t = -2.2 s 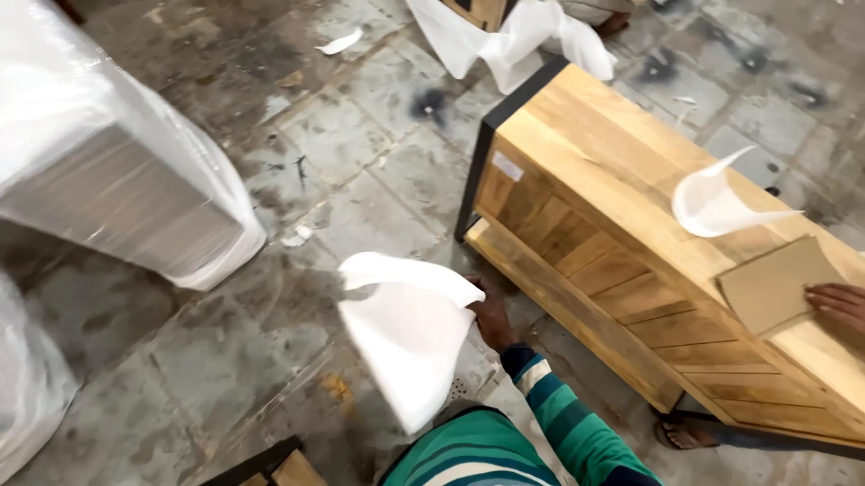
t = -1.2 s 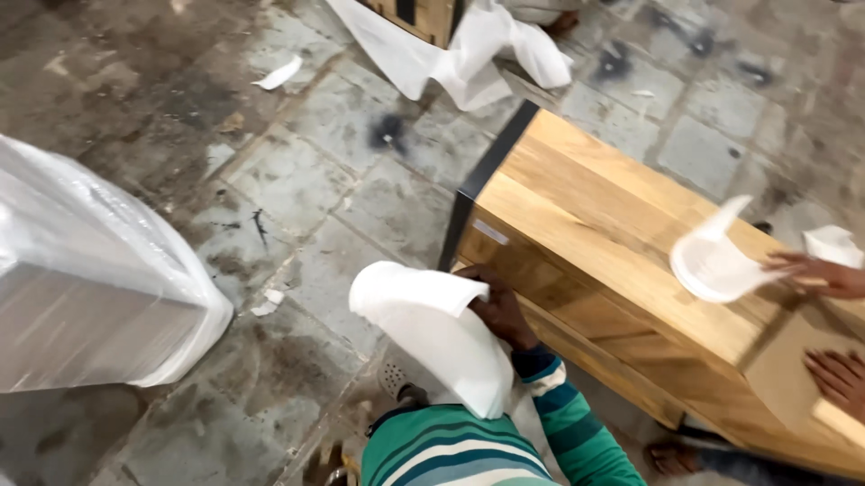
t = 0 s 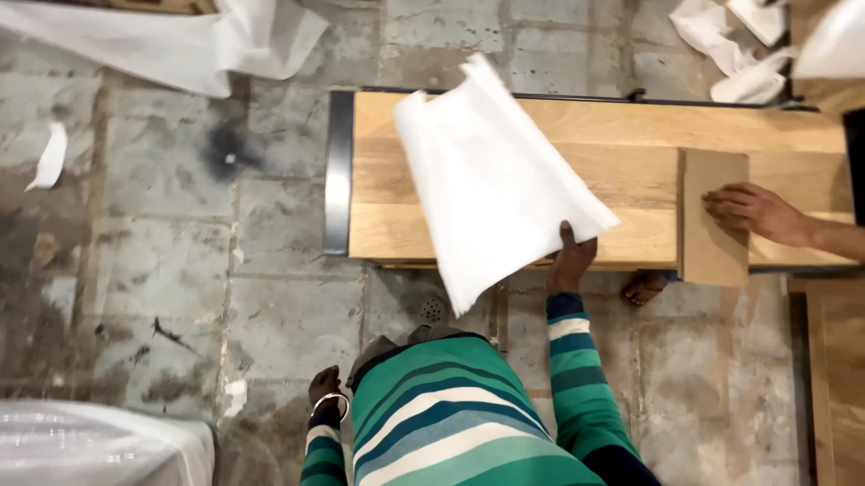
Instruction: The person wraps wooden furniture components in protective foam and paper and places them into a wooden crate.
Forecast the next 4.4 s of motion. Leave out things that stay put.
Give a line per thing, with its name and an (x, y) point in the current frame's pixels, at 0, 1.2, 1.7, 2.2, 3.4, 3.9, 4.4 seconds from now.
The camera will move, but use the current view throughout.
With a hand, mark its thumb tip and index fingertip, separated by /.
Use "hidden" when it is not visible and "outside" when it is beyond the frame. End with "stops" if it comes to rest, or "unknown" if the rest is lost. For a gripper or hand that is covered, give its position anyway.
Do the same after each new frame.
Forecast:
white foam sheet: (489, 182) (494, 221) stops
right hand: (565, 223)/(577, 215) (436, 454)/(452, 464) outside outside outside outside outside

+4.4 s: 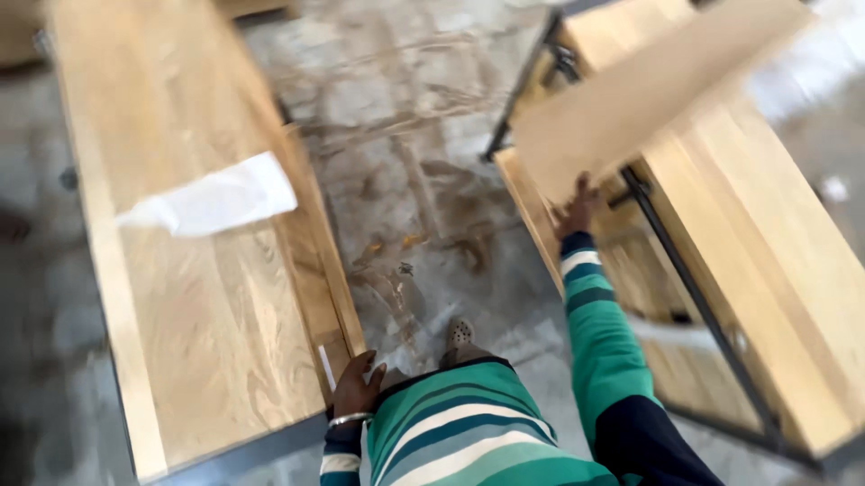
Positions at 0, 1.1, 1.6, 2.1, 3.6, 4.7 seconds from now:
long corrugated cardboard sheet: (649, 92) (116, 444) outside outside outside outside
left hand: (385, 368)/(373, 353) (308, 476)/(303, 467) outside outside outside outside
right hand: (579, 187)/(584, 187) (366, 346)/(339, 333) outside outside outside outside

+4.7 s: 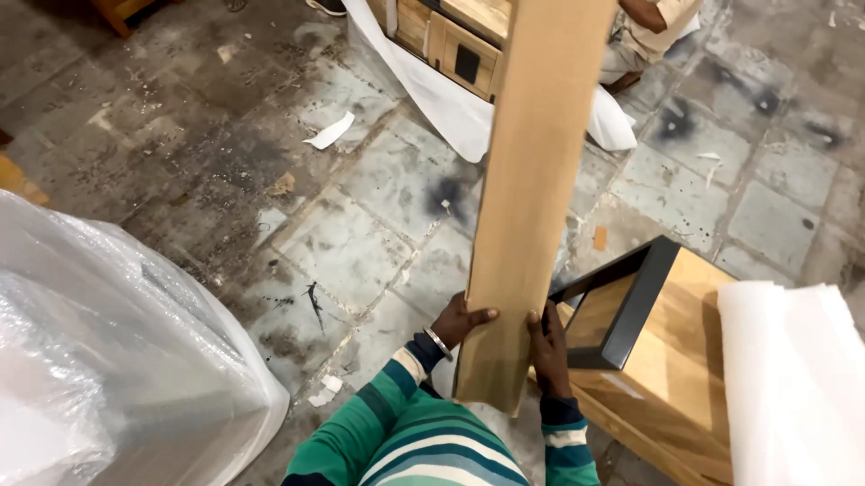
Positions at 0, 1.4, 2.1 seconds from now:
long corrugated cardboard sheet: (534, 175) (756, 72) (845, 154)
left hand: (495, 310)/(497, 298) (624, 104)/(620, 108) (712, 129)/(710, 132)
right hand: (530, 312)/(526, 298) (673, 117)/(672, 122) (769, 148)/(776, 156)

